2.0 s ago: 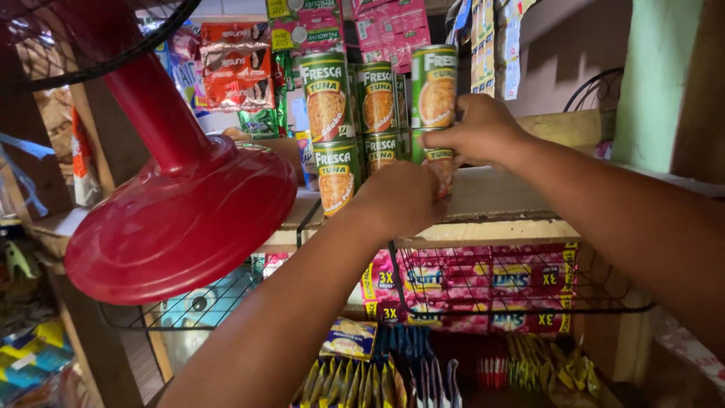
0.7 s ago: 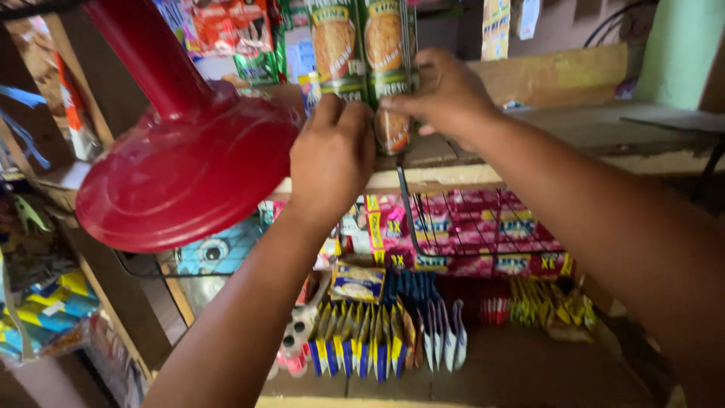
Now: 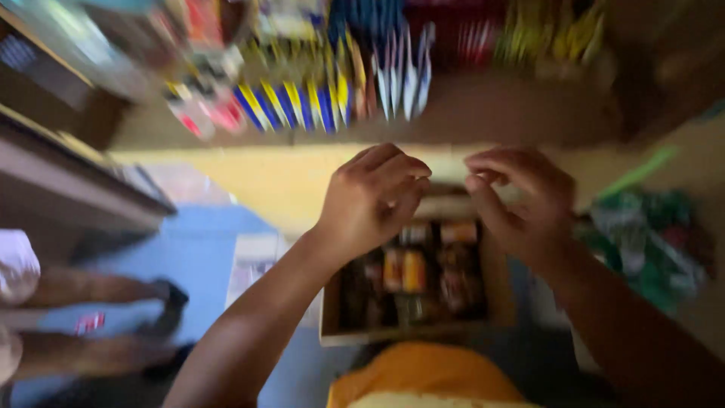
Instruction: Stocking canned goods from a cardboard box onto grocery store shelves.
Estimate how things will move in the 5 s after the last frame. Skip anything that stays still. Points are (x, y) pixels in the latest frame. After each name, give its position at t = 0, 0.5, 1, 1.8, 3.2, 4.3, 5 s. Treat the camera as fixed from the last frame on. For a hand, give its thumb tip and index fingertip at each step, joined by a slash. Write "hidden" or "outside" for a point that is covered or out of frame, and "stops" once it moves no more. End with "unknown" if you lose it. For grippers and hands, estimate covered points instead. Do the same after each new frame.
yellow Argentina can: (413, 271) (413, 271) (454, 265) (458, 258) hidden hidden hidden
left hand: (415, 186)/(421, 174) (427, 267)/(395, 247) (434, 269)/(428, 258) (397, 268)/(386, 251) unknown
right hand: (472, 175)/(473, 158) (443, 275)/(444, 265) (449, 271)/(442, 266) (455, 264)/(447, 262) unknown

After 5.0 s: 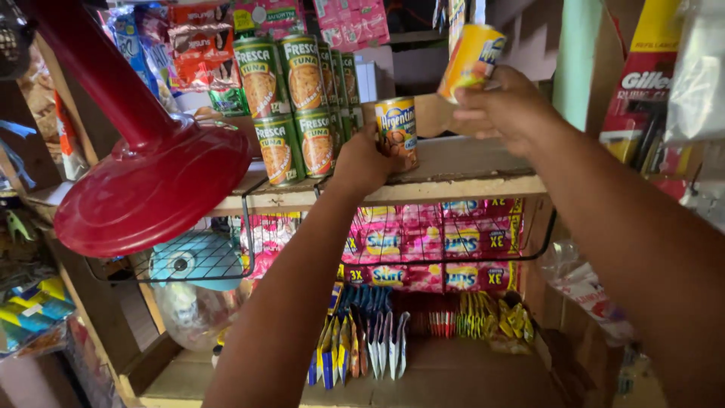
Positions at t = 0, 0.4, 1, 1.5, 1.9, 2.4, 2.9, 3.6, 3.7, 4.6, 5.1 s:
yellow Argentina can: (397, 133) (397, 134) (401, 133) (391, 122) (393, 117) (391, 117) (384, 125) (386, 122) (386, 122) (372, 116) hidden
yellow Argentina can: (471, 65) (392, 61) (393, 67) (388, 77) (389, 77) (387, 79) (381, 84) (383, 79) (384, 81) hidden hidden
left hand: (410, 165)/(386, 137) (409, 162)/(385, 140) (401, 146)/(386, 143) (400, 141)/(400, 144) (410, 134)/(408, 136) (401, 142)/(400, 133) (402, 145)/(400, 145) (400, 147)/(398, 150) (401, 146)/(398, 149) (414, 156)/(406, 150) outside
right hand: (458, 100)/(467, 83) (387, 94)/(394, 88) (391, 99)/(400, 93) (381, 104)/(399, 100) (381, 105)/(396, 101) (381, 108)/(399, 103) (374, 110)/(396, 106) (377, 107)/(404, 108) (377, 107)/(400, 106) (402, 117)/(400, 119) outside/(415, 394)

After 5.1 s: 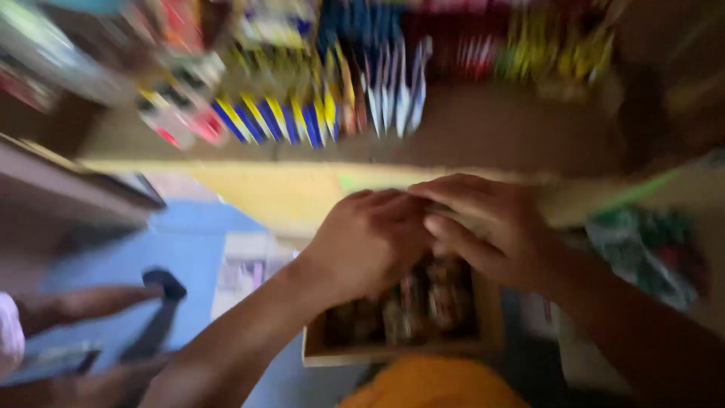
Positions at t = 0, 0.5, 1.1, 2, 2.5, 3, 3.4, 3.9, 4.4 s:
yellow Argentina can: hidden (411, 230) (404, 218) (415, 280) (435, 211) (467, 105) stops
yellow Argentina can: hidden (457, 229) (455, 217) (440, 250) (481, 188) (530, 113) (526, 92) (557, 40) (496, 52)
left hand: (418, 244)/(421, 233) (377, 267)/(375, 256) (408, 234)/(406, 211) (410, 288)/(394, 260) (437, 202)/(434, 163) (485, 115)/(457, 63) (472, 136)/(456, 87) (474, 136)/(451, 94) (475, 134)/(450, 89)
right hand: (435, 221)/(419, 187) (434, 277)/(433, 267) (463, 240)/(456, 220) (448, 250)/(441, 256) (493, 223)/(477, 210) (526, 119)/(519, 101) (509, 112)/(534, 60) (535, 75)/(563, 29) (478, 97)/(493, 50)

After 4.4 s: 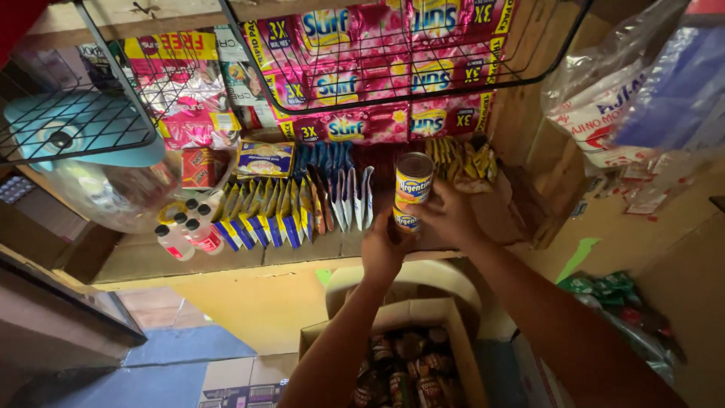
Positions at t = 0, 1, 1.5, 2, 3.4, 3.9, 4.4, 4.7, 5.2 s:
yellow Argentina can: (407, 215) (431, 128) outside outside outside outside hidden hidden hidden
yellow Argentina can: (413, 181) (473, 3) outside outside outside hidden hidden hidden hidden
left hand: (417, 235)/(393, 207) (440, 172)/(406, 92) outside outside outside outside (393, 223)/(394, 203) (391, 328)/(397, 316) (381, 366)/(377, 350)
right hand: (407, 209)/(411, 181) (445, 111)/(452, 42) outside outside outside unknown

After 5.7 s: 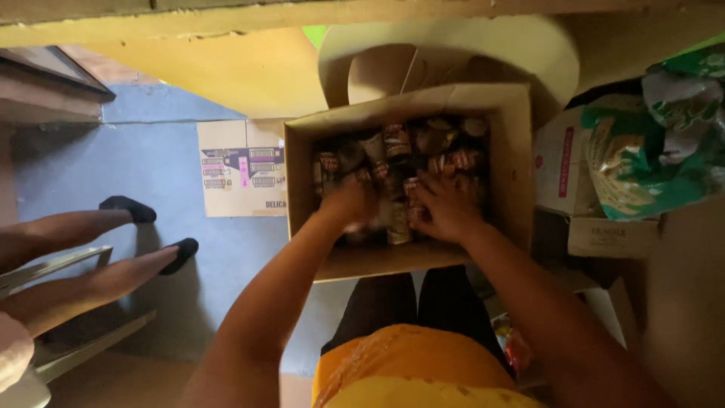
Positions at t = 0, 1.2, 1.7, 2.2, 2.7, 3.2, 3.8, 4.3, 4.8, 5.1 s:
red Young's Town sardines can: (416, 202) (429, 212) (408, 230) (542, 48) outside outside outside outside outside outside
red Young's Town sardines can: hidden (459, 216) (464, 208) outside outside outside outside outside outside outside
left hand: (373, 206)/(368, 203) (430, 228)/(439, 197) (412, 261)/(407, 195) (560, 32)/outside outside outside outside outside outside (580, 3)/outside
right hand: (416, 227)/(411, 190) (456, 226)/(460, 184) (450, 220)/(475, 182) outside outside (567, 11)/outside outside outside outside outside

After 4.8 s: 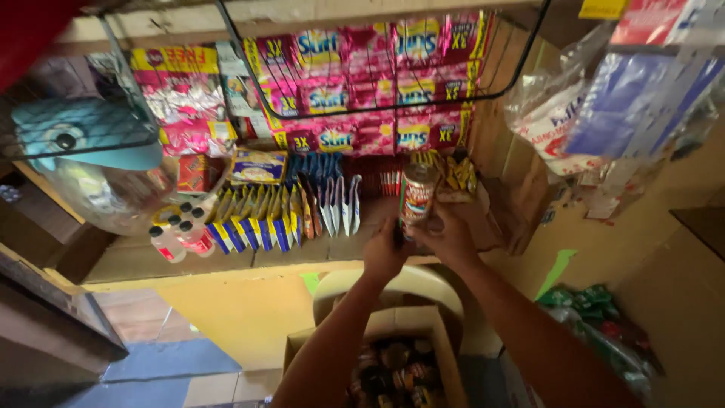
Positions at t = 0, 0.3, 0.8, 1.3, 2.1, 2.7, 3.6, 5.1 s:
red Young's Town sardines can: (410, 229) (414, 234) (427, 182) outside outside outside outside hidden
red Young's Town sardines can: (418, 194) (421, 200) (452, 74) outside outside outside outside hidden
left hand: (418, 241)/(401, 217) (423, 248)/(408, 224) (440, 216)/(403, 138) outside outside outside outside outside
right hand: (410, 230)/(418, 202) (411, 227)/(421, 201) (433, 156)/(447, 102) outside outside outside outside outside

